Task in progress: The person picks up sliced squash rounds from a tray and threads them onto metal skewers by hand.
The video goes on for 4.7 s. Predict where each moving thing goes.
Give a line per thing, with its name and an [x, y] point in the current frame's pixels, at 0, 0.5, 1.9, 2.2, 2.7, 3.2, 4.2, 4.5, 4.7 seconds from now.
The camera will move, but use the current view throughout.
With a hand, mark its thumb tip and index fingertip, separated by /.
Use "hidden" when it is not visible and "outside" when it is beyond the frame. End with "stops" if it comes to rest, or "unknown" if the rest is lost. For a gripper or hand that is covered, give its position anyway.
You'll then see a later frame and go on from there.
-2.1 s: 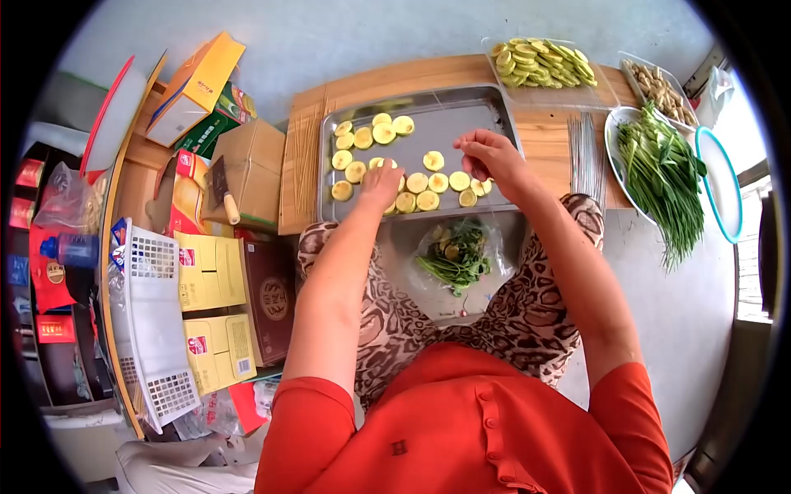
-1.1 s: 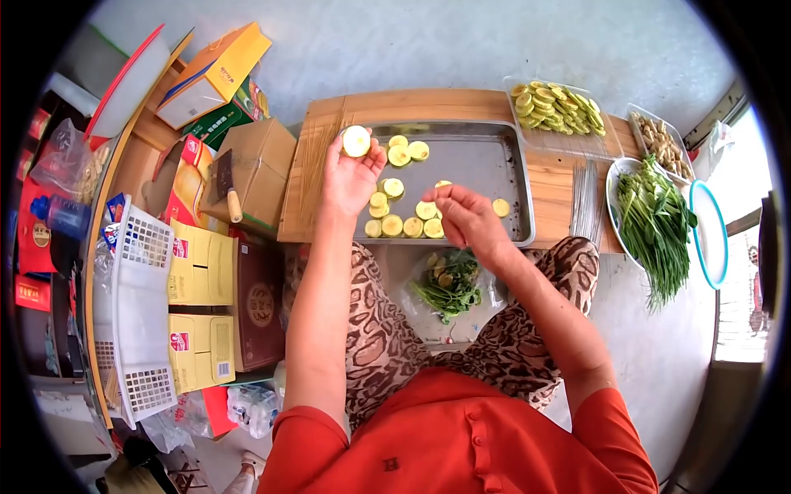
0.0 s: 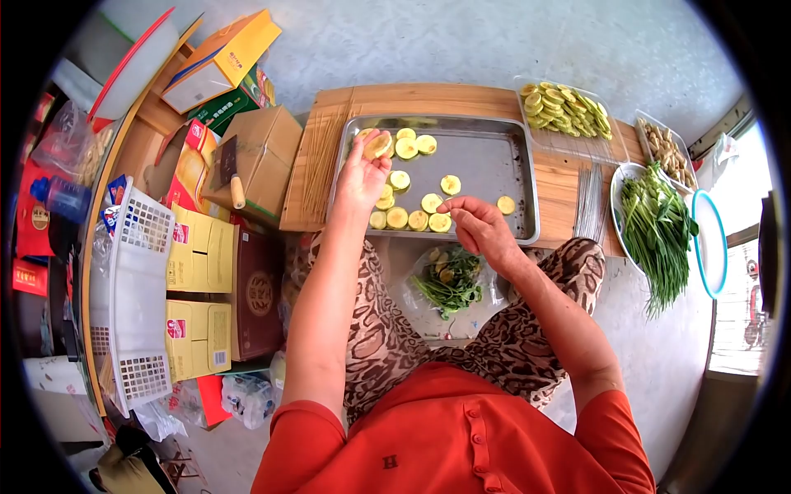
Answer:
thin metal skewer: [418, 188] hidden [401, 197] [400, 197] [400, 197] [400, 197] [406, 193] stops
large squash slice with orange center: [377, 144] [367, 150] [359, 150] [358, 151] [358, 151] [360, 152] [376, 153] [369, 151] [378, 151]
left hand: [356, 136]/[379, 132] [345, 149]/[357, 136] [346, 143]/[350, 134] [344, 144]/[351, 135] [343, 144]/[350, 135] [348, 145]/[352, 136] [364, 144]/[370, 138] [358, 143]/[363, 134] [367, 144]/[371, 134]

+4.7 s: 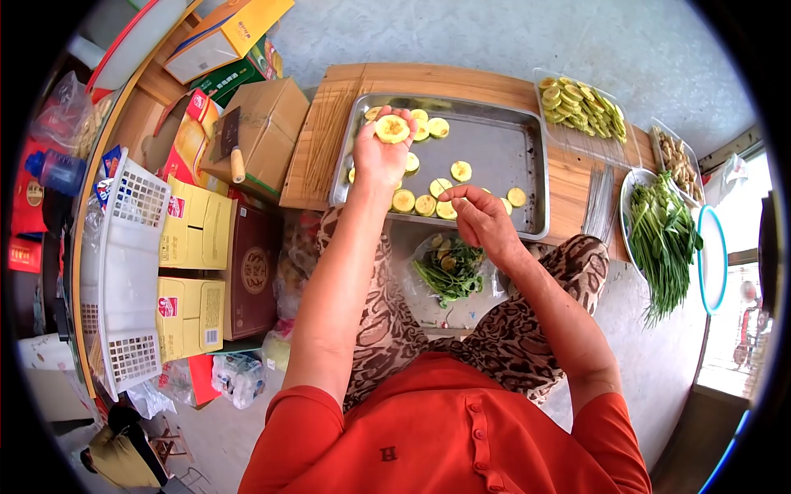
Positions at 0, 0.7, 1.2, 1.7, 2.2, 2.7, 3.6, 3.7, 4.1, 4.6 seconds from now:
thin metal skewer: [424, 174] [425, 175] [431, 168] [457, 157] [485, 156] [494, 159] stops
large squash slice with orange center: [392, 128] [395, 130] [412, 130] [441, 128] [477, 129] [487, 131] [489, 132] [489, 132] [491, 133] [492, 139]
medium yellow squash slice: [425, 205] [425, 205] [425, 205] [425, 205] [425, 205] [425, 205] [459, 212] [458, 213] [459, 213] [473, 172]
left hand: [381, 120]/[386, 110] [383, 118]/[388, 111] [399, 119]/[407, 108] [407, 113]/[425, 103] [435, 157]/[437, 155] [456, 213]/[445, 195] [444, 211]/[449, 195] [441, 213]/[449, 196] [439, 208]/[443, 197] [452, 159]/[451, 159]
right hand: [457, 198]/[442, 200] [456, 195]/[442, 199] [453, 192]/[443, 195] [470, 178]/[458, 180] [501, 179]/[488, 182] [510, 183]/[496, 183] unknown

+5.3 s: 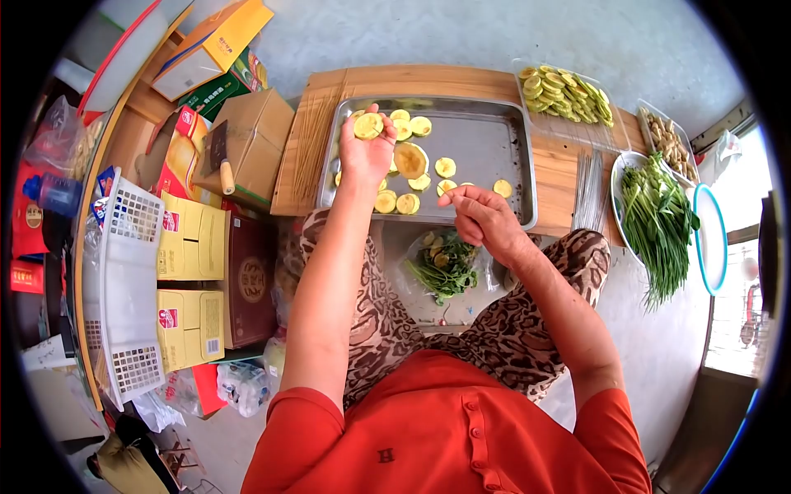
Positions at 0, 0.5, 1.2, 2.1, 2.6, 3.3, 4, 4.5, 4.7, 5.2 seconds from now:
thin metal skewer: [428, 182] [425, 183] [428, 184] [428, 183] [430, 181] [438, 180] [445, 181] [486, 162] [487, 164] [490, 167]
large squash slice with orange center: [409, 161] [409, 164] [413, 164] [415, 164] [416, 161] [430, 166] [437, 166] [483, 149] stops
medium yellow squash slice: [368, 126] [363, 127] [368, 126] [379, 129] [392, 133] [409, 141] [421, 141] [482, 127] [485, 130] [492, 137]
left hand: [351, 116]/[373, 108] [348, 119]/[369, 111] [351, 117]/[372, 111] [361, 120]/[386, 114] [378, 125]/[402, 121] [394, 129]/[423, 128] [405, 128]/[433, 130] [366, 122]/[378, 124] [360, 127]/[365, 128] [378, 179]/[387, 165]
right hand: [457, 197]/[443, 207] [455, 198]/[443, 208] [453, 197]/[444, 207] [453, 200]/[445, 210] [450, 196]/[442, 206] [452, 191]/[444, 200] [454, 184]/[448, 196] [494, 167]/[486, 177] unknown

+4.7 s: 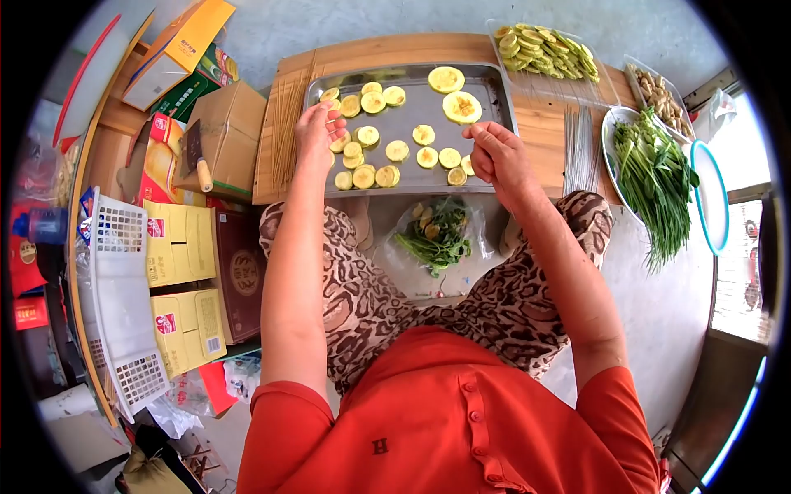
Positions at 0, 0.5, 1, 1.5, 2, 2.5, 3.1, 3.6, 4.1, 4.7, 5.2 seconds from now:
thin metal skewer: [458, 124] [462, 128] [438, 145] [412, 140] [413, 140] [411, 143] [416, 138] [413, 140] stops
large squash slice with orange center: [453, 111] [455, 114] [432, 131] [412, 138] [414, 137] [411, 141] [417, 137] [415, 139] stops
medium yellow squash slice: [437, 83] [440, 88] [406, 105] [384, 114] [385, 114] [384, 119] [390, 112] [388, 116] stops
small yellow squash slice: [352, 149] [358, 154] [364, 109] [352, 88] [355, 88] [348, 90] stops
left hand: [325, 105]/[331, 105] [352, 155]/[361, 139] [356, 108]/[362, 109] [339, 91]/[358, 86] [341, 93]/[359, 85] [340, 92]/[346, 83] [350, 102]/[336, 83] [354, 107]/[340, 79] [352, 106]/[344, 77] [352, 108]/[348, 78] [329, 95]/[344, 86]

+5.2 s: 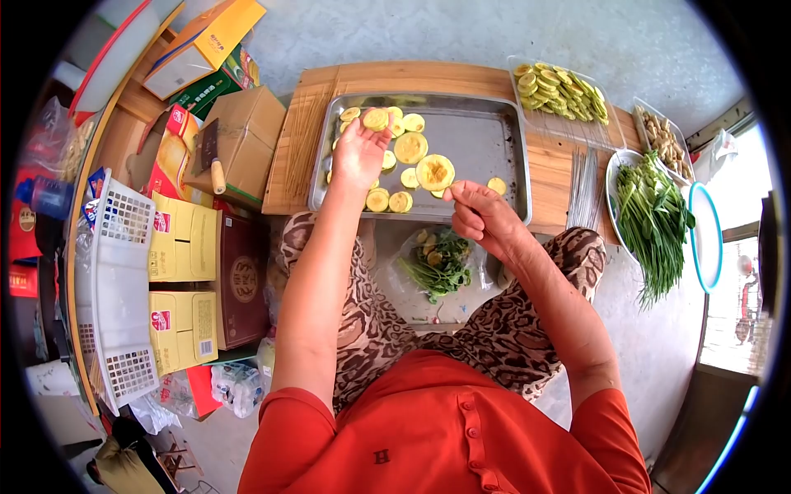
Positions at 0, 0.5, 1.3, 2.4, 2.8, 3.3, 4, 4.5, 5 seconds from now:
thin metal skewer: [433, 172] [433, 171] [429, 168] [412, 168] [414, 170] [406, 165] [453, 141] [574, 90] [561, 83]
large squash slice with orange center: [435, 172] [435, 172] [430, 168] [414, 168] [416, 170] [398, 158] [443, 127] [570, 79] [557, 78]
medium yellow squash slice: [410, 147] [412, 148] [409, 141] [394, 140] [397, 144] [375, 135] [421, 105] [555, 59] [548, 65]
small yellow squash slice: [376, 120] [378, 118] [389, 119] [376, 121] [379, 123] [355, 118] [402, 89] [542, 44] [542, 58]
left hand: [357, 117]/[372, 110] [360, 116]/[383, 109] [372, 115]/[397, 109] [370, 117]/[383, 110] [370, 119]/[385, 111] [340, 120]/[359, 108] [347, 121]/[362, 121] [365, 112]/[389, 113] [388, 107]/[418, 114]
right hand: [458, 187]/[450, 200] [459, 187]/[450, 200] [453, 184]/[443, 195] [435, 193]/[428, 205] [435, 191]/[427, 202] [433, 195]/[426, 204] [477, 171]/[467, 174] [594, 120]/[586, 120] [570, 99]/[573, 104]

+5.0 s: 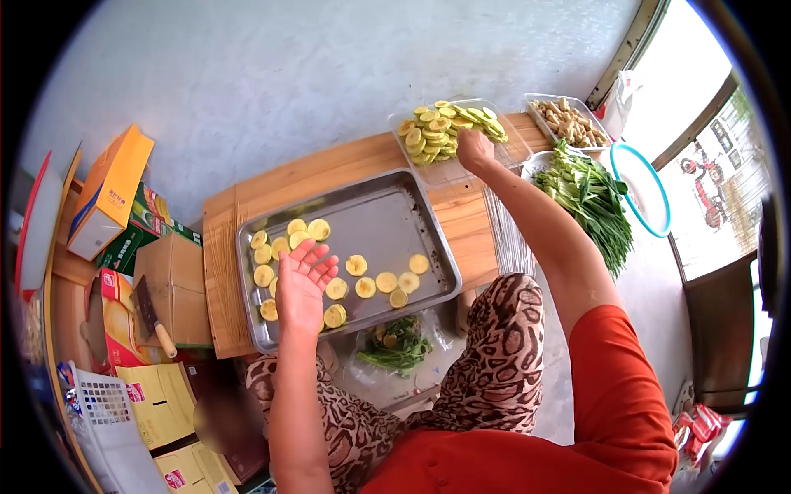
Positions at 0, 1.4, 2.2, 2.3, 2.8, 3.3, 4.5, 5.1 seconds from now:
thin metal skewer: hidden [509, 243] [368, 343] [356, 339] [380, 294] [379, 302] [360, 319] [357, 320]
yellow squash slice with tan center: [335, 316] [335, 316] [335, 316] [335, 316] [338, 317] [341, 298] [311, 261] [300, 263]
left hand: [281, 253]/[312, 244] [303, 261]/[320, 256] [302, 274]/[314, 270] [302, 277]/[314, 273] [342, 312]/[327, 305] [348, 309]/[334, 296] [303, 271]/[301, 258] [290, 271]/[289, 259]
right hand: [459, 142]/[464, 145] [510, 259]/[511, 262] [399, 364]/[398, 361] [388, 365]/[386, 363] [384, 288]/[380, 291] [392, 298]/[389, 303] [384, 317]/[379, 327] [385, 319]/[378, 329]

